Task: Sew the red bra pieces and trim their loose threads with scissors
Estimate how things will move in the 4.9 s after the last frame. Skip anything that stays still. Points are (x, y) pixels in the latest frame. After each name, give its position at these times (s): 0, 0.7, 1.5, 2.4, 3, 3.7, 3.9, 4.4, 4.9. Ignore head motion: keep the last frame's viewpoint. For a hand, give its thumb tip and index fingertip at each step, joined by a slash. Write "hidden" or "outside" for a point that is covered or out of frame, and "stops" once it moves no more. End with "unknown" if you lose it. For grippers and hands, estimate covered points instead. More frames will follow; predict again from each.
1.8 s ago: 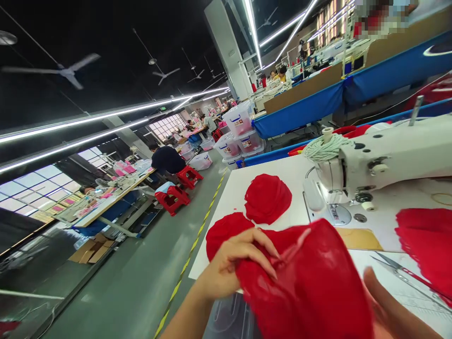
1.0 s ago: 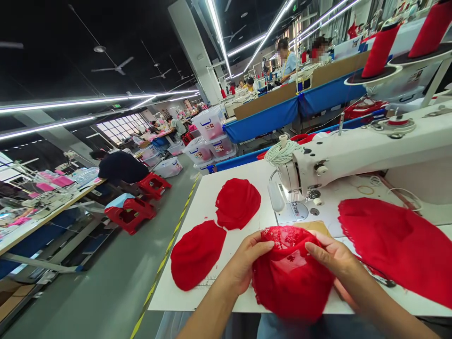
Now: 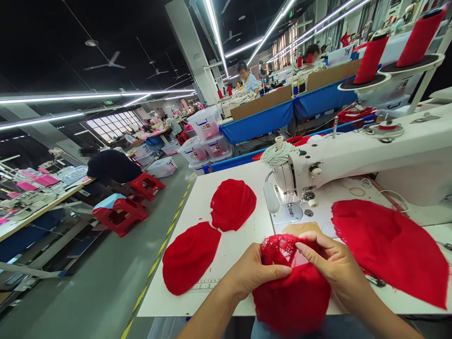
red lace bra cup: (291, 282) (301, 284) (306, 291) (291, 257) (274, 236) (279, 241) (281, 241) (286, 243) (296, 256)
left hand: (297, 274)/(295, 262) (307, 288)/(297, 288) (328, 327)/(326, 332) (287, 233)/(291, 237) (253, 222)/(259, 218) (257, 226)/(264, 221) (257, 226)/(263, 221) (256, 227)/(261, 220) (271, 225)/(272, 234)
right hand: (295, 243)/(292, 246) (298, 240)/(299, 252) (289, 228)/(301, 250) (299, 257)/(296, 253) (324, 262)/(310, 255) (313, 248)/(304, 242) (306, 250)/(297, 237) (305, 258)/(298, 243) (309, 255)/(300, 236)

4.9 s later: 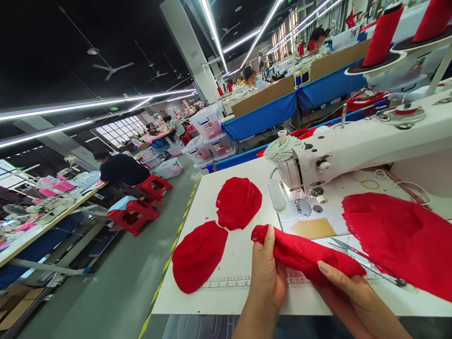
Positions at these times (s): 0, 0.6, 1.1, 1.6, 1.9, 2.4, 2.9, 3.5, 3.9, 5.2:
red lace bra cup: (305, 255) (301, 257) (311, 259) (309, 259) (309, 256) (309, 263) (318, 263) (317, 265) (308, 259) (282, 241)
left hand: (277, 224)/(279, 233) (283, 222)/(287, 234) (295, 231)/(295, 237) (296, 234)/(296, 234) (295, 233)/(295, 235) (280, 220)/(280, 227) (294, 236)/(290, 236) (301, 242)/(305, 234) (293, 235)/(296, 243) (279, 230)/(278, 232)
right hand: (319, 255)/(308, 234) (308, 255)/(302, 237) (307, 250)/(304, 237) (303, 251)/(300, 241) (300, 247)/(296, 239) (304, 259)/(301, 243) (319, 282)/(321, 270) (310, 256)/(308, 247) (311, 253)/(300, 246) (303, 240)/(312, 263)

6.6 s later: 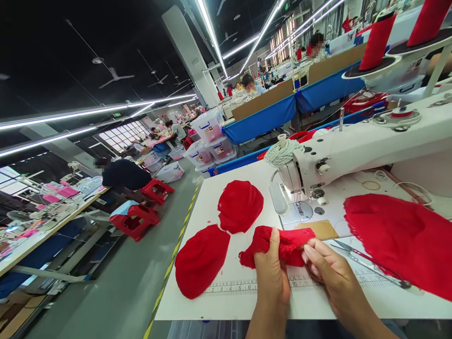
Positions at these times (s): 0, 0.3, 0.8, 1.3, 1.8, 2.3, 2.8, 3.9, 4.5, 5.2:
red lace bra cup: (281, 248) (282, 248) (282, 248) (283, 248) (284, 248) (282, 249) (301, 243) (310, 259) (314, 266) (304, 265)
left hand: (278, 227)/(277, 234) (281, 227)/(281, 240) (282, 227)/(282, 241) (286, 230)/(285, 239) (287, 230)/(285, 238) (282, 228)/(285, 238) (265, 231)/(276, 227) (288, 234)/(293, 239) (294, 235)/(299, 253) (271, 223)/(267, 235)
right hand: (301, 243)/(303, 260) (296, 246)/(299, 260) (298, 246)/(300, 260) (300, 240)/(311, 262) (294, 244)/(308, 258) (309, 246)/(306, 251) (315, 245)/(312, 239) (317, 269)/(316, 268) (304, 257)/(305, 259) (307, 270)/(307, 287)

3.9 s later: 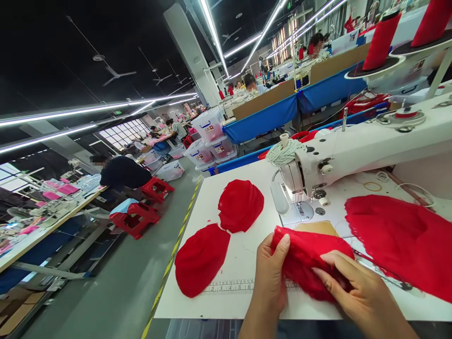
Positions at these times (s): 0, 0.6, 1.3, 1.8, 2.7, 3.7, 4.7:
red lace bra cup: (311, 259) (315, 265) (304, 265) (302, 264) (303, 265) (298, 269) (297, 270)
left hand: (289, 233)/(294, 239) (296, 234)/(300, 253) (272, 222)/(268, 234) (282, 244)/(289, 240) (290, 238)/(293, 244) (275, 225)/(274, 239) (281, 236)/(277, 241)
right hand: (318, 268)/(317, 268) (305, 257)/(305, 258) (307, 269)/(308, 287) (318, 259)/(315, 271) (309, 259)/(314, 272) (292, 274)/(315, 299) (317, 261)/(318, 281)

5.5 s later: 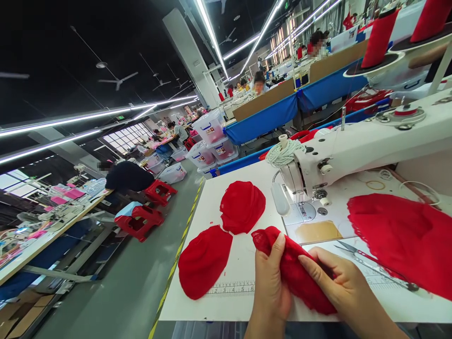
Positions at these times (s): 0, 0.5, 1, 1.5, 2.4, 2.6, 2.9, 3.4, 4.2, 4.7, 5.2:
red lace bra cup: (295, 266) (290, 267) (303, 264) (304, 266) (318, 265) (317, 266) (310, 259) (291, 253) (303, 262) (301, 258) (298, 264)
left hand: (287, 234)/(282, 244) (279, 221)/(272, 235) (294, 243)/(290, 237) (290, 233)/(290, 246) (285, 233)/(286, 235) (288, 230)/(293, 241) (289, 225)/(287, 232) (273, 222)/(271, 228) (287, 237)/(288, 235) (295, 239)/(289, 241) (273, 234)/(273, 238)
right hand: (299, 256)/(308, 280) (297, 278)/(308, 304) (317, 254)/(309, 257) (304, 259)/(312, 260) (328, 260)/(332, 280) (325, 264)/(325, 273) (310, 250)/(327, 277) (308, 246)/(301, 247) (307, 265)/(310, 274) (309, 254)/(321, 277) (305, 278)/(316, 304)

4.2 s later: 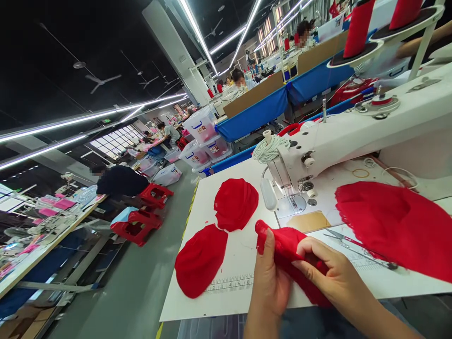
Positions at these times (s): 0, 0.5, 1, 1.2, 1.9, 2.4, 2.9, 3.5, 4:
red lace bra cup: (292, 254) (289, 251) (288, 256) (289, 258) (295, 256) (293, 254) (294, 253) (286, 244) (283, 251)
left hand: (275, 232)/(277, 230) (282, 233)/(278, 235) (265, 229)/(264, 234) (275, 233)/(278, 236) (270, 231)/(272, 229) (279, 232)/(276, 231) (260, 231)/(263, 231) (279, 230)/(279, 227) (268, 225)/(267, 229)
right hand: (296, 257)/(299, 265) (296, 246)/(310, 267) (294, 269)/(305, 292) (295, 257)/(303, 278) (317, 253)/(291, 242) (298, 250)/(286, 243) (297, 260)/(289, 254) (309, 239)/(315, 268) (291, 270)/(296, 291)

